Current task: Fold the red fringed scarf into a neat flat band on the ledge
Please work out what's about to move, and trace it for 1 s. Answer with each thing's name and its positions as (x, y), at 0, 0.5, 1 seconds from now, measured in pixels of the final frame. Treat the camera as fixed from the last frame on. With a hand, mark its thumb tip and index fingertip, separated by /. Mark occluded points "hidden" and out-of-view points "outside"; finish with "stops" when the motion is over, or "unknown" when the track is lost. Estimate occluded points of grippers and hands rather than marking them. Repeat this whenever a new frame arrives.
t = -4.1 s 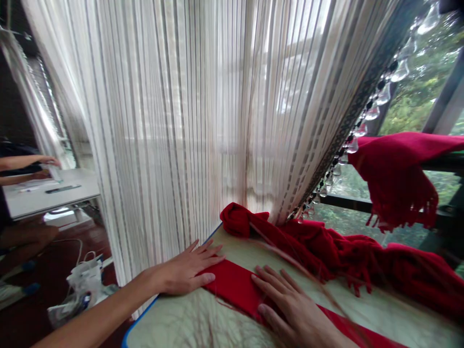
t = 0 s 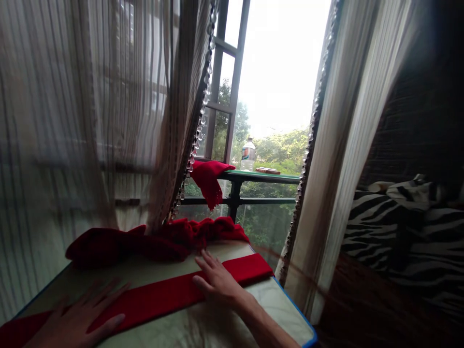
folded red scarf: (156, 300) (162, 297) (172, 294)
right hand: (195, 281)/(198, 257) (215, 297)/(224, 259) (215, 300)/(225, 260)

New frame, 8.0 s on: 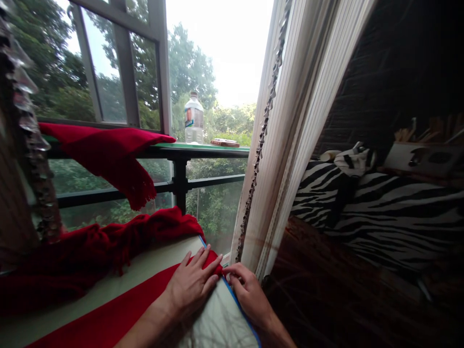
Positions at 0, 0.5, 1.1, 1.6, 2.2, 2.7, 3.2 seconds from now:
folded red scarf: (98, 325) (88, 332) outside outside outside outside outside
left hand: (219, 277)/(223, 258) (224, 278)/(220, 248) (193, 298)/(190, 265) (132, 295)/(143, 278) (114, 309)/(119, 310) outside unknown
right hand: (229, 275)/(220, 273) (228, 266)/(219, 262) (183, 271)/(178, 254) (179, 272)/(178, 256) (170, 270)/(168, 264) (169, 271)/(170, 264) (175, 273)/(173, 266)

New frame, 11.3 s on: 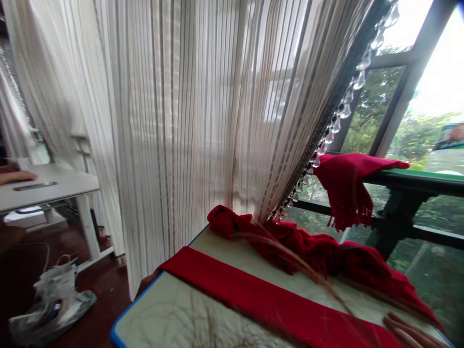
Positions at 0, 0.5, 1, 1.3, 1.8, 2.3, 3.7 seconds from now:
folded red scarf: hidden (252, 297) (258, 296) (261, 297) (259, 292) (264, 293) (272, 297)

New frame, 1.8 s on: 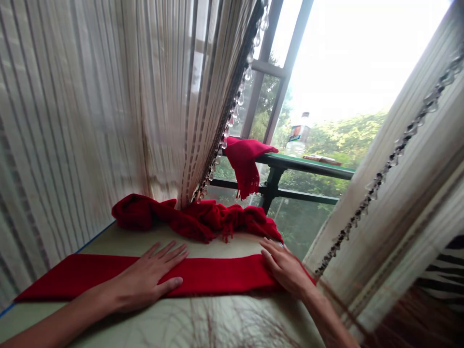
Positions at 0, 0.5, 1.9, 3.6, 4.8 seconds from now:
folded red scarf: (174, 276) (178, 276) (184, 276) (191, 273) (185, 278)
right hand: (263, 252)/(258, 244) (261, 252)/(255, 245) (190, 276)/(192, 244) (204, 261)/(210, 242) (191, 299)/(198, 256)

